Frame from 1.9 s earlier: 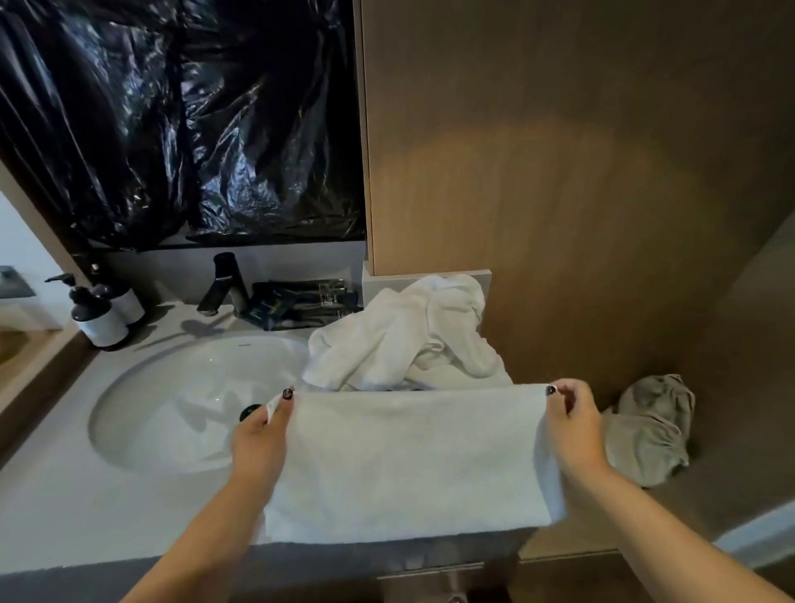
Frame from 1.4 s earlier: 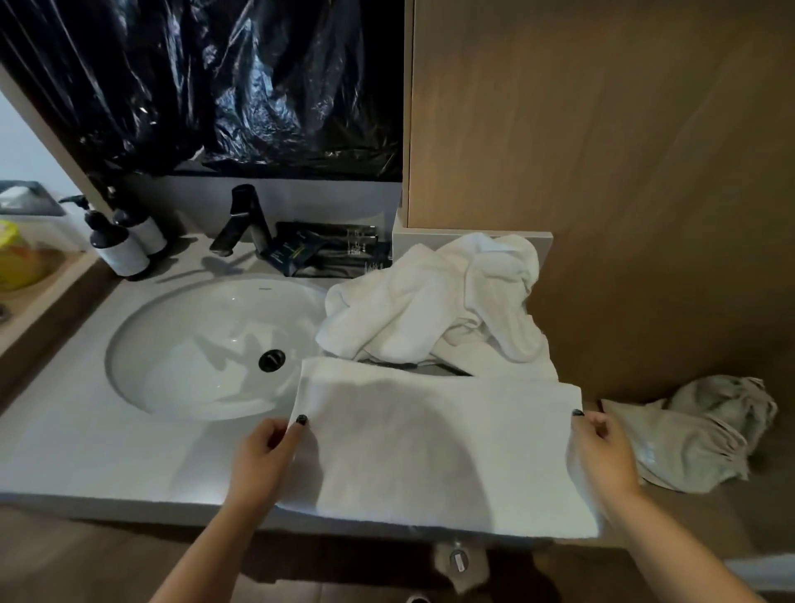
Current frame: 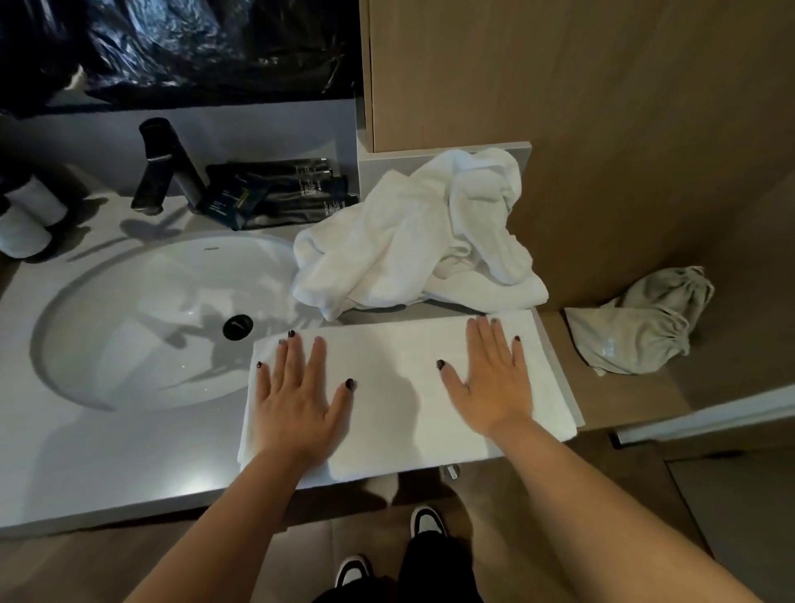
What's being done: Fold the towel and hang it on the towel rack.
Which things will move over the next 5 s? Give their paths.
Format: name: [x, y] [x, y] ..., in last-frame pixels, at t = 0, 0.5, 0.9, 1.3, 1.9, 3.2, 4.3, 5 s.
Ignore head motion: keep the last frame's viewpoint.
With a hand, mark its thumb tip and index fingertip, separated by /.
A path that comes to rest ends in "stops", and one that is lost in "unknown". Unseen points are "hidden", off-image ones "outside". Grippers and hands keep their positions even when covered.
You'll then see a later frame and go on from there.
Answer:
white hand towel: [405, 393] [402, 396] [399, 398] [399, 401] [391, 412] [390, 426] [413, 384] [410, 387]
left hand: [345, 380]/[315, 335] [364, 407]/[336, 359] [333, 428]/[312, 375] [290, 430]/[280, 391] [289, 469]/[294, 468] [225, 486]/[247, 447] [268, 365]/[273, 399] [273, 359]/[265, 389]
right hand: [446, 361]/[474, 317] [384, 403]/[390, 360] [452, 404]/[477, 353] [411, 473]/[398, 446] [354, 468]/[364, 461] [545, 505]/[529, 449] [560, 366]/[555, 357] [551, 365]/[557, 381]

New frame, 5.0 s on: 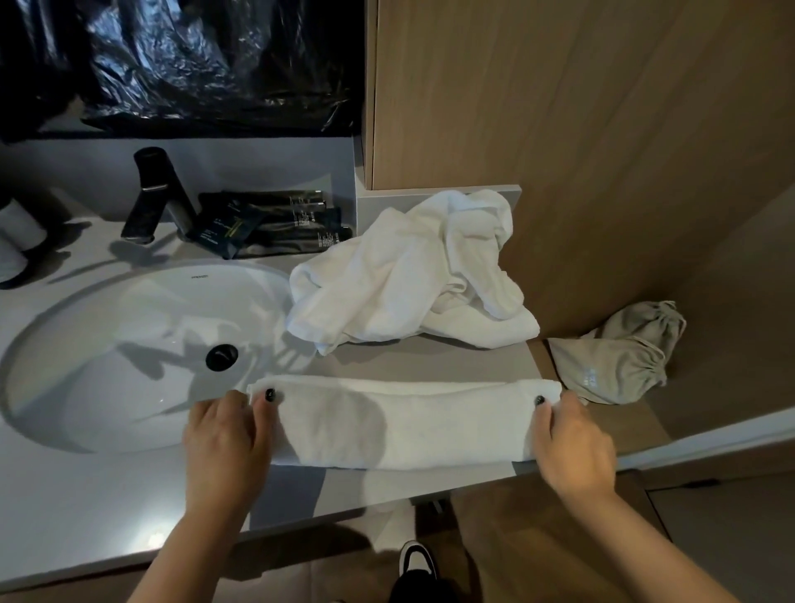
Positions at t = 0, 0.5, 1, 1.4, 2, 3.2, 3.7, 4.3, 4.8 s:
white hand towel: [407, 425] [404, 436] [409, 441] [413, 449] [414, 444] [416, 445] [414, 441] [421, 441] [445, 449]
left hand: [266, 397]/[256, 428] [258, 405]/[251, 431] [343, 426]/[323, 412] [333, 410]/[318, 420] [386, 433]/[380, 414] [364, 439]/[338, 386] [343, 448]/[321, 389] [424, 431]/[419, 399] [520, 436]/[493, 403]
right hand: [545, 402]/[551, 418] [543, 403]/[551, 411] [467, 408]/[461, 389] [482, 409]/[480, 405] [479, 392]/[478, 392] [474, 410]/[491, 368] [489, 405]/[504, 361] [529, 402]/[556, 383] [559, 427]/[565, 429]

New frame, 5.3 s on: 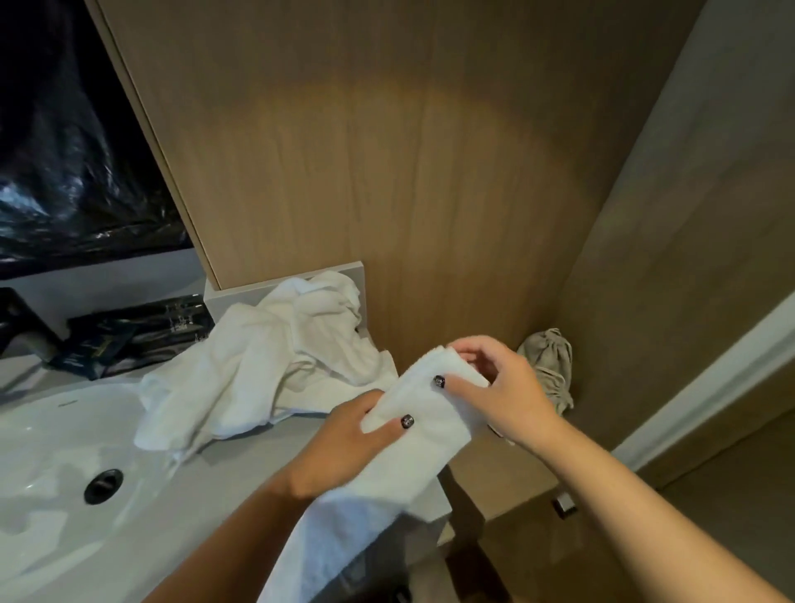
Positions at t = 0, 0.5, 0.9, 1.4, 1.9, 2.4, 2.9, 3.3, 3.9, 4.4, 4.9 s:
white hand towel: [366, 491] [396, 505] outside hidden hidden hidden hidden hidden hidden hidden hidden
left hand: [410, 416]/[404, 395] [398, 386]/[398, 356] [711, 236]/[571, 248] unknown
right hand: [437, 376]/[446, 346] [457, 410]/[448, 392] outside/[546, 464] unknown

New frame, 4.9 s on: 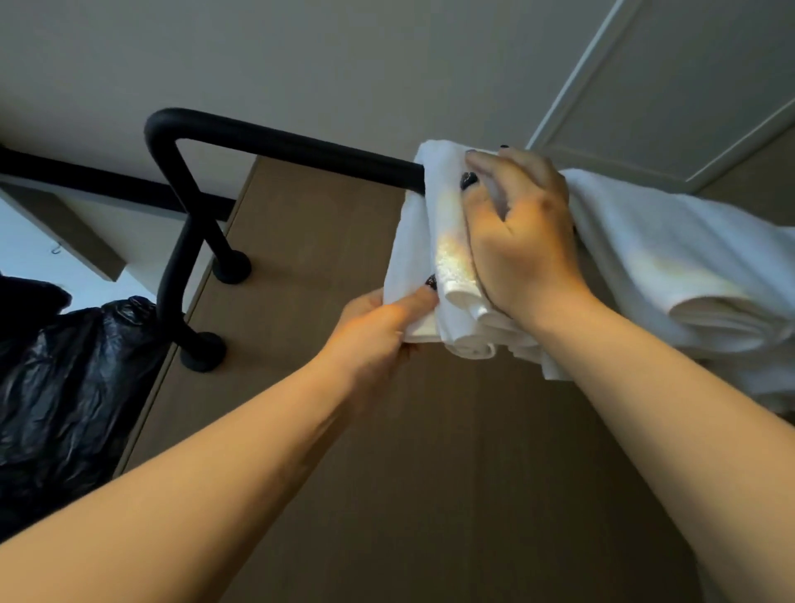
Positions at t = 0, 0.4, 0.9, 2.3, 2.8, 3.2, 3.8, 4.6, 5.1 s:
white hand towel: [453, 249] [472, 241] [479, 241] [485, 247] [485, 247] [485, 247] [485, 247] hidden hidden
left hand: [435, 296]/[439, 298] [424, 271]/[466, 284] [450, 280]/[459, 289] [454, 348]/[431, 350] [416, 435]/[391, 408] outside/[246, 493] outside unknown
right hand: [475, 183]/[470, 155] [477, 204]/[524, 184] [479, 251]/[459, 269] [511, 376]/[502, 383] [434, 556]/[437, 484] outside/[324, 562] outside unknown

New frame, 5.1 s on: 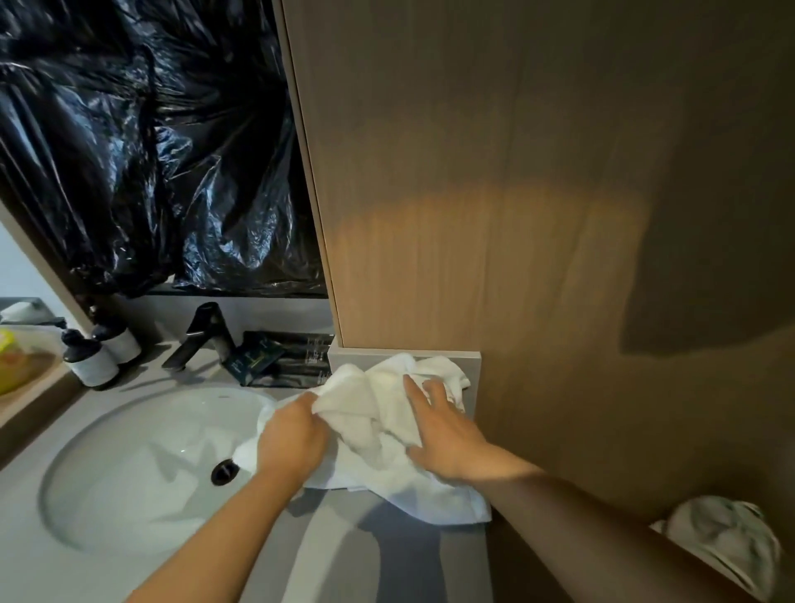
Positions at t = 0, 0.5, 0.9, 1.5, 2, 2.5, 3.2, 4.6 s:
white hand towel: [366, 423] [359, 354] [265, 429] outside outside hidden hidden hidden
left hand: [311, 411]/[318, 399] [265, 296]/[264, 306] [260, 317]/[279, 312] [160, 461]/[172, 486] outside outside outside unknown
right hand: [410, 444]/[406, 376] [473, 313]/[451, 310] [360, 422]/[397, 343] [255, 505]/[275, 455] outside outside unknown

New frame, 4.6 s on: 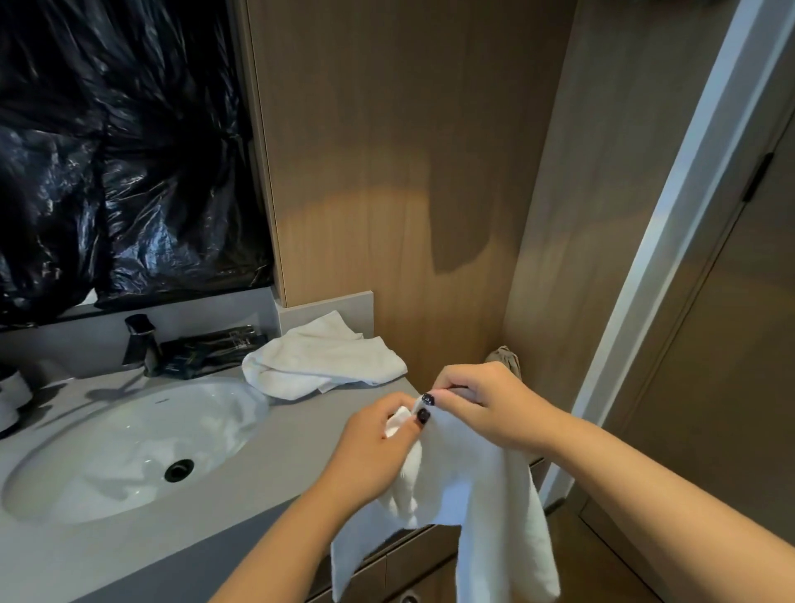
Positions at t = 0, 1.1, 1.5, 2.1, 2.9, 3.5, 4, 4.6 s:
white hand towel: [457, 491] [417, 505] [407, 503] [414, 520] [340, 526] [394, 504] [383, 472] [358, 449]
left hand: [423, 412]/[430, 416] [378, 430]/[383, 429] [308, 426]/[320, 428] [344, 426]/[333, 408] [337, 427]/[340, 412] [359, 414]/[365, 399] [358, 394]/[372, 382] [336, 355]/[353, 365]
right hand: [430, 394]/[432, 407] [406, 427]/[403, 427] [450, 430]/[445, 434] [409, 445]/[407, 437] [376, 440]/[392, 449] [379, 418]/[377, 413] [371, 382]/[376, 381] [347, 371]/[369, 377]

